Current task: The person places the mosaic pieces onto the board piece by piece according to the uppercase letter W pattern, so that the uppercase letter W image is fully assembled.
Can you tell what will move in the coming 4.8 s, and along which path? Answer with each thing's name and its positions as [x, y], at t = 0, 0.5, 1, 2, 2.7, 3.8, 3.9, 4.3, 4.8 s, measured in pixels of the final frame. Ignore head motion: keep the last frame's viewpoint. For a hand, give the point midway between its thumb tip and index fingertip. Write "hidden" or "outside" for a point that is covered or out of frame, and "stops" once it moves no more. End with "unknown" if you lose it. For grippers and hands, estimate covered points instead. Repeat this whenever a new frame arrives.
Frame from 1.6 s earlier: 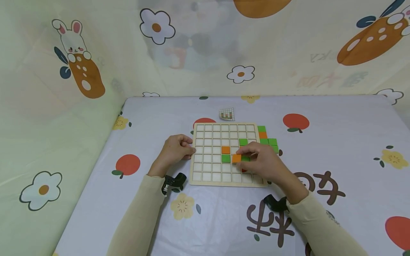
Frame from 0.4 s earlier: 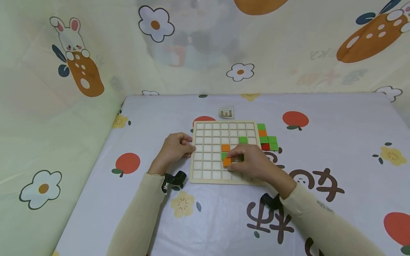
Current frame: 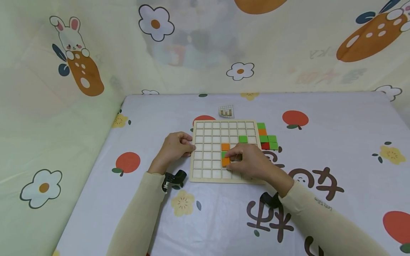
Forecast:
right hand: [232, 161] [233, 162] [232, 163] [251, 144] [279, 142] [280, 146] [280, 145] [277, 143] [278, 146]

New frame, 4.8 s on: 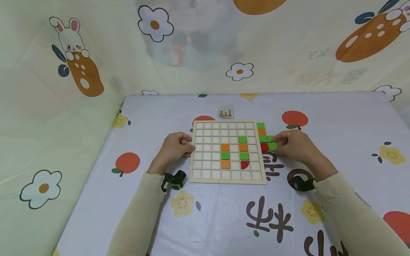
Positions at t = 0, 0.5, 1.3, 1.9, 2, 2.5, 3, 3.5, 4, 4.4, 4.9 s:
green square tile: [272, 146] [273, 147] [265, 148] [254, 151] [253, 152] [245, 155] [239, 157] [237, 159] [236, 162] stops
right hand: [277, 146] [279, 148] [269, 150] [260, 154] [258, 154] [251, 157] [245, 160] [243, 161] [243, 163] stops

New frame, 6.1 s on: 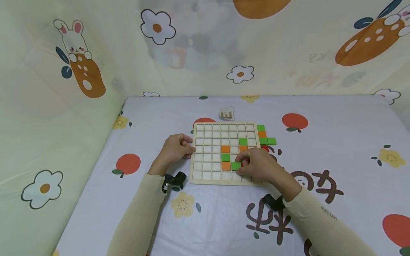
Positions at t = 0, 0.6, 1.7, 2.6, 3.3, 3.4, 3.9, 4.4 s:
right hand: [242, 167] [242, 168] [242, 166] [243, 163] [275, 139] [275, 139] [276, 143] [276, 142]

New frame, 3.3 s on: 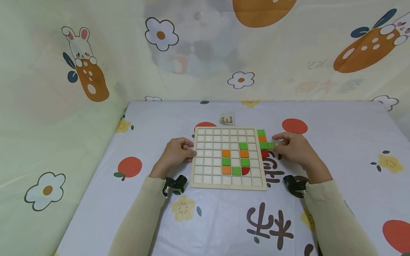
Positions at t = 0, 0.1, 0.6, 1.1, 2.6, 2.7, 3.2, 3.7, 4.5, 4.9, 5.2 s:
green square tile: [272, 145] [272, 145] [272, 146] [273, 147] [273, 147] [274, 145] [265, 145] [253, 148] [233, 157] [224, 161] [223, 163]
right hand: [275, 143] [275, 143] [276, 147] [276, 147] [278, 148] [278, 147] [269, 146] [258, 150] [238, 160] [231, 163] [229, 165]

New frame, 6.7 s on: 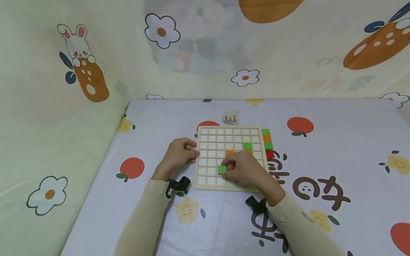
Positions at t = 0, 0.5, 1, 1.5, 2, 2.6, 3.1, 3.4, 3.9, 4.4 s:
right hand: [229, 171] [227, 172] [227, 171] [227, 171] [228, 170] [234, 159] [270, 146] [273, 150] [272, 157] [274, 157]

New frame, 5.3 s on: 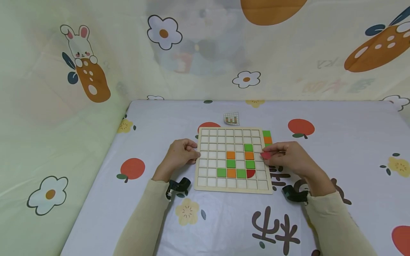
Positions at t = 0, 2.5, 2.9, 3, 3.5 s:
red quarter-circle tile: [267, 155] [246, 156] [242, 157] [241, 157] [237, 161]
right hand: [268, 155] [250, 158] [248, 159] [247, 159] [242, 162]

